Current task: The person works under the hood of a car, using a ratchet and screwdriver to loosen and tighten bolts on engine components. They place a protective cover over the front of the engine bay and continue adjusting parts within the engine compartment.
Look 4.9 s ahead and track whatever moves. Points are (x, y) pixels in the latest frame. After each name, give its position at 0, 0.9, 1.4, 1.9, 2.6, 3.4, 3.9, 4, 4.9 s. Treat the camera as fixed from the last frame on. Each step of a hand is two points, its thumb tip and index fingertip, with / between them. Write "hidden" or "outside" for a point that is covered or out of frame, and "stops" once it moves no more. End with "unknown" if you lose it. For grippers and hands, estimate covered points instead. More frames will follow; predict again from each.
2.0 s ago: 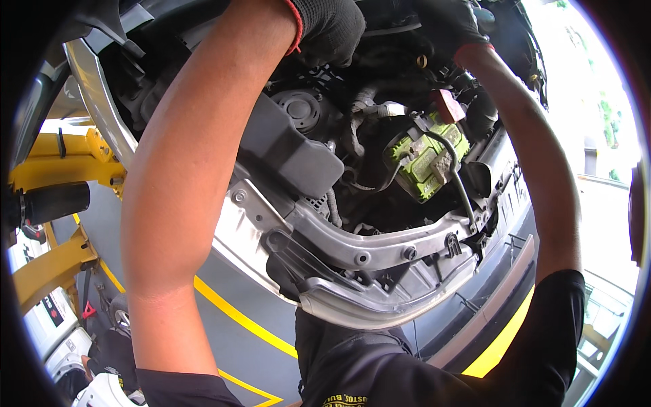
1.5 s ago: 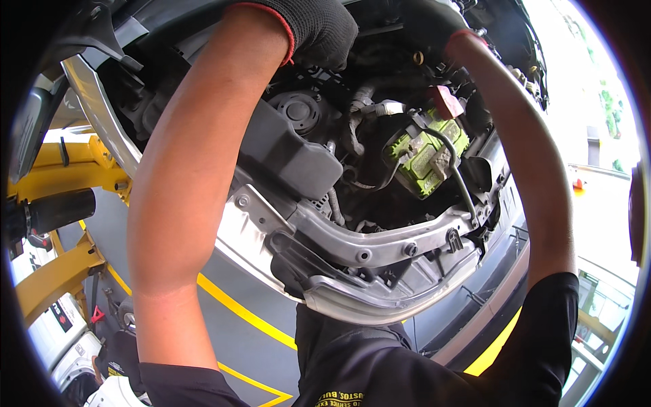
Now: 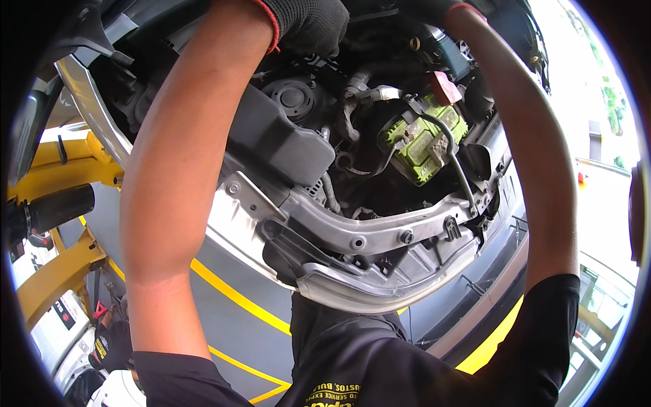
ratchet wrench with blue handle: (448, 49) (461, 15) outside (415, 63) (428, 77) (449, 38) (475, 20) (496, 57) (510, 174)
left hand: (325, 40)/(329, 36) (326, 41)/(328, 37) (392, 9)/(395, 1) (401, 14)/(399, 4) (394, 18)/(393, 8) (378, 19)/(373, 6) (365, 12)/(365, 1) (368, 13)/(370, 2) (371, 6)/(367, 5)
right hand: (414, 5)/outside (409, 9)/(398, 4) (401, 7)/outside (381, 26)/(392, 20) (391, 20)/(398, 21) (386, 12)/(390, 10) outside (440, 26)/(443, 20) (503, 174)/(509, 170)

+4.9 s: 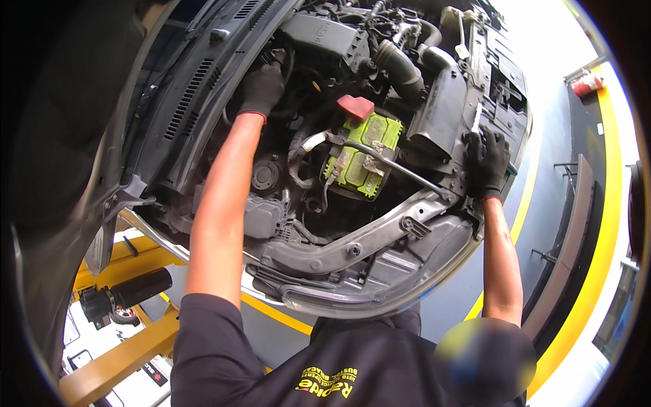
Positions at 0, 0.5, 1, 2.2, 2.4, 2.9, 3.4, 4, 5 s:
ratchet wrench with blue handle: (475, 134) (473, 130) (475, 132) (477, 137) (486, 147) stops
left hand: (276, 72)/(276, 71) (279, 68)/(273, 74) (271, 69)/(262, 68) (276, 68)/(262, 55) (282, 66)/(270, 50) (286, 61)/(271, 45) (277, 62)/(264, 45) (285, 71)/(293, 53) (296, 70)/(278, 58)
right hand: (474, 137)/(480, 128) (472, 139)/(480, 130) (473, 141)/(479, 131) (477, 140)/(483, 128) (402, 87)/(414, 54) (309, 34)/(304, 15) (306, 30)/(303, 13) (313, 34)/(308, 11) (439, 166)/(439, 137)

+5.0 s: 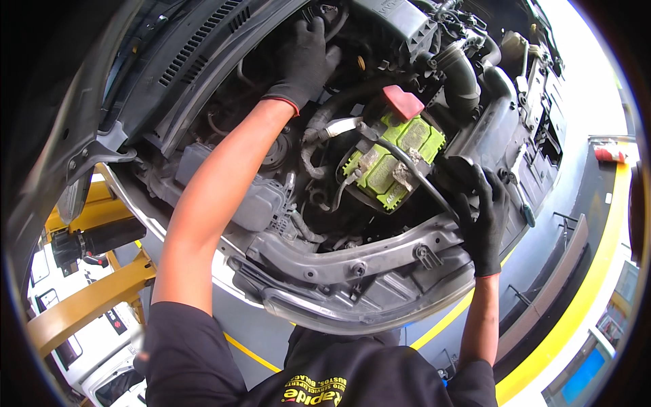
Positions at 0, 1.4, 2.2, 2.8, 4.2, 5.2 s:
ratchet wrench with blue handle: (519, 193) (519, 193) (519, 193) (519, 193) (519, 193) outside
left hand: (337, 38)/(320, 18) (319, 4)/(313, 4) (264, 51)/(265, 28) (321, 40)/(294, 9) (301, 246)/(305, 211) (432, 345)/(441, 332)
right hand: (466, 195)/(478, 167) (458, 200)/(474, 170) (457, 196)/(473, 168) (463, 198)/(479, 170) (487, 211)/(499, 201) outside

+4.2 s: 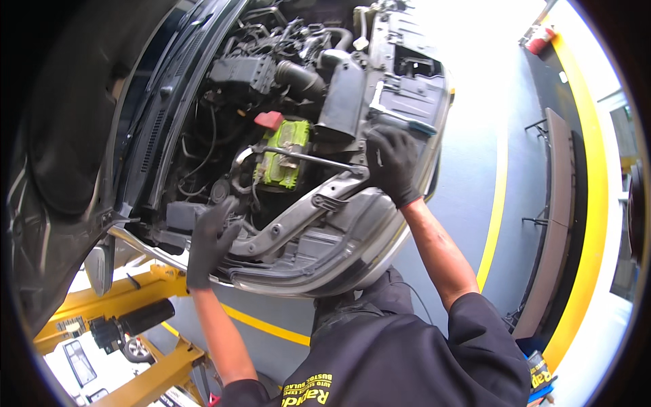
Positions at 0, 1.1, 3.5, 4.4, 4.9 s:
ratchet wrench with blue handle: (399, 116) (457, 380) outside hidden hidden
black protective fender cover with logos: (536, 368) (536, 368) (561, 403) (489, 384) (553, 292)
left hand: (238, 223)/(234, 201) (374, 270)/(382, 257) unknown
right hand: (372, 144)/(371, 130) (442, 386)/(447, 387) (537, 403)/(538, 391) (536, 378)/(538, 373) (568, 324)/(568, 330)

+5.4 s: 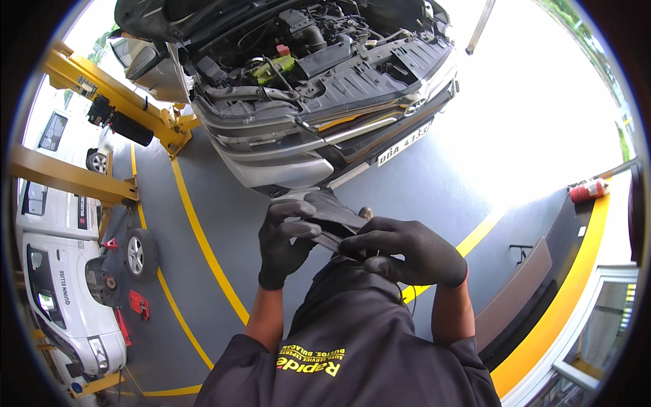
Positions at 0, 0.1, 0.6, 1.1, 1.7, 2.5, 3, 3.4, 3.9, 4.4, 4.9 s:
black protective fender cover with logos: (331, 219) (334, 201) (359, 90) (424, 58) (446, 65) (453, 105) (447, 122) (457, 123) (435, 112) (407, 63) (385, 71)
left hand: (325, 233)/(315, 228) (317, 208)/(304, 204) (326, 78)/(324, 69) (395, 42)/(335, 38) (410, 64)/(400, 71) (412, 107)/(399, 110) (398, 142)/(382, 140) (411, 141)/(378, 113) (353, 185)/(334, 208) (305, 75)/(289, 77) (337, 75)/(325, 69)
right hand: (367, 266)/(343, 241) (369, 232)/(337, 207) (360, 118)/(334, 87) (392, 67)/(375, 46) (432, 58)/(418, 39) (425, 93)/(398, 82) (411, 105)/(399, 100) (428, 101)/(420, 87) (479, 70)/(485, 58) (441, 28)/(443, 19) (387, 49)/(384, 47)

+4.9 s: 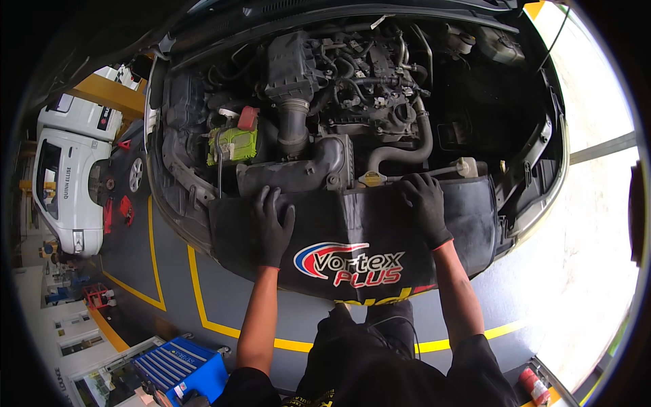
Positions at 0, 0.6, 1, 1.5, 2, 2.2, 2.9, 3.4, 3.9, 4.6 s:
black protective fender cover with logos: (351, 242) (374, 241) stops
left hand: (288, 205)/(275, 190) (298, 72)/(295, 57) (313, 56)/(311, 36) (312, 63)/(309, 38) (310, 53)/(306, 37) (310, 52)/(307, 37) (310, 66)/(305, 55) (270, 90)/(258, 86) (290, 78)/(264, 68) (294, 82)/(273, 67)
right hand: (399, 191)/(399, 183) (345, 131)/(352, 132) (356, 119)/(362, 118) (351, 124)/(357, 121) (354, 122)/(359, 121) (354, 121)/(358, 120) (353, 125)/(359, 122) (353, 129)/(359, 124) (356, 135)/(358, 129) (355, 140)/(356, 133)

